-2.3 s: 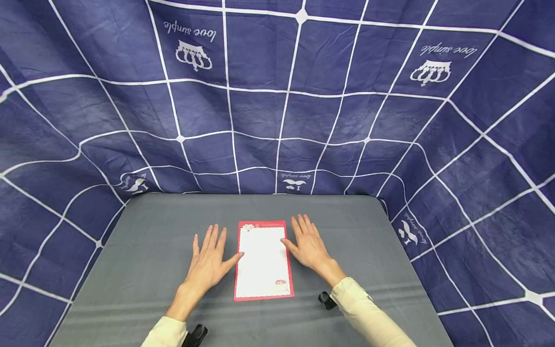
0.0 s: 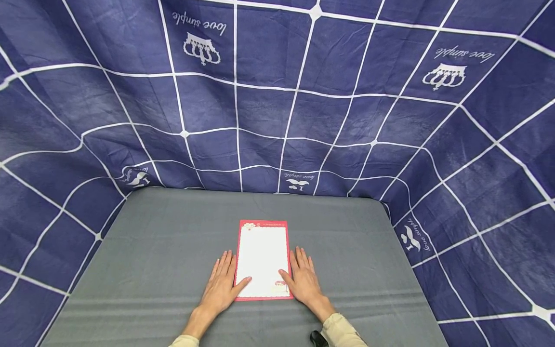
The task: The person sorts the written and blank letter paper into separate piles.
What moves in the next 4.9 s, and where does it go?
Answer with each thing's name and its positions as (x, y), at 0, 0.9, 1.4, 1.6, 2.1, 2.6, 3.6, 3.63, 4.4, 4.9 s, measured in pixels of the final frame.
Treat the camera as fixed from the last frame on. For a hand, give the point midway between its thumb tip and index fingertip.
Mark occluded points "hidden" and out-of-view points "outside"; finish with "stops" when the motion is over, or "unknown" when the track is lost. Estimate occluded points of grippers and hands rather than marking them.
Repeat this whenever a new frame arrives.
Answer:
red-bordered letter paper sheet: (263, 259) (263, 259) (263, 259) (263, 258) (264, 260) (264, 262) (246, 255) (245, 255) (220, 258) (210, 261)
left hand: (238, 270) (238, 270) (234, 265) (236, 264) (235, 265) (233, 268) (213, 264) (212, 263) (183, 266) (172, 270)

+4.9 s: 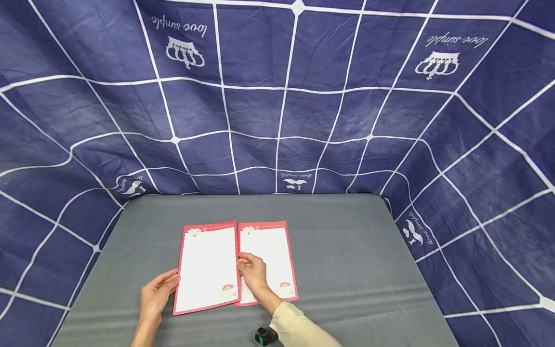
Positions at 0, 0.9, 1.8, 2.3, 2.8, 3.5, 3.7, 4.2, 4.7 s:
left hand: (170, 278) (163, 278) (162, 279) (159, 281) (166, 276) (218, 269) (230, 270) (237, 275) (239, 276)
right hand: (231, 262) (223, 265) (221, 269) (220, 269) (239, 263) (281, 253) (283, 256) (288, 262) (286, 264)

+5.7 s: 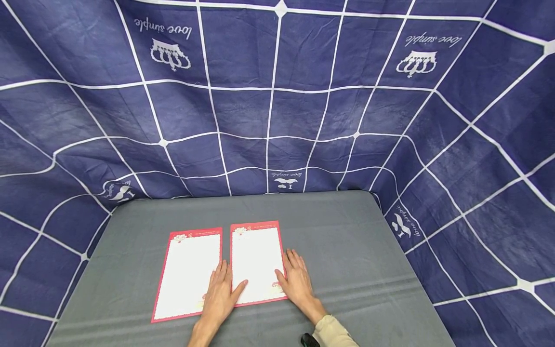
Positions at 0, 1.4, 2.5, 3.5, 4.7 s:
red-bordered letter paper sheet: (258, 262) (258, 261) (273, 258) (309, 254) (314, 255)
left hand: (232, 277) (228, 270) (243, 270) (281, 264) (290, 268)
right hand: (276, 265) (279, 260) (297, 258) (335, 258) (340, 257)

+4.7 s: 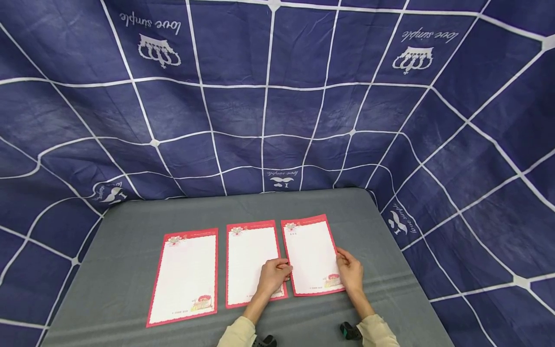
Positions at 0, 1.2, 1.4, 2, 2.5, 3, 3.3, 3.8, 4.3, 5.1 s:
red-bordered letter paper sheet: (253, 260) (253, 260) (253, 260) (253, 260) (253, 260) (253, 260) (253, 260) (253, 260) (253, 260) (239, 268)
left hand: (287, 268) (277, 268) (270, 266) (249, 266) (232, 274) (225, 284) (227, 286) (226, 284) stops
right hand: (337, 256) (334, 254) (329, 253) (309, 255) (289, 262) (280, 272) (278, 274) stops

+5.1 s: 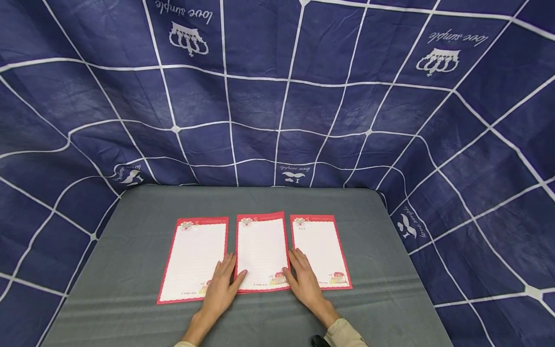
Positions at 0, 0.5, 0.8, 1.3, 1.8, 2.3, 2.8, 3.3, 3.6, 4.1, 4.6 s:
red-bordered letter paper sheet: (262, 252) (263, 252) (264, 252) (259, 250) (244, 251) (219, 256) (206, 258) (202, 259) stops
left hand: (236, 268) (236, 265) (235, 266) (227, 267) (209, 267) (181, 272) (165, 273) (160, 274) stops
right hand: (283, 264) (285, 261) (287, 260) (284, 259) (269, 260) (243, 265) (228, 267) (223, 268) stops

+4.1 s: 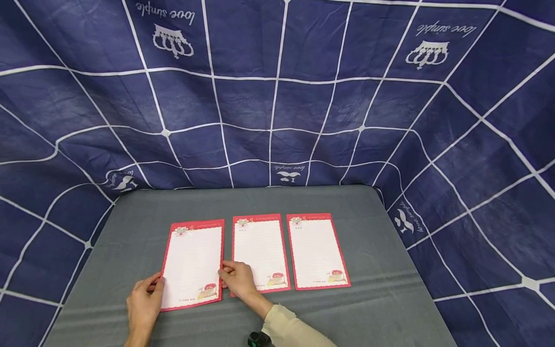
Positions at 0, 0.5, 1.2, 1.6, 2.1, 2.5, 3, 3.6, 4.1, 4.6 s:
left hand: (151, 281) (153, 280) (151, 280) (159, 275) (194, 268) (212, 270) (227, 272) (231, 275) stops
right hand: (214, 271) (215, 271) (215, 270) (218, 266) (246, 259) (267, 260) (280, 261) stops

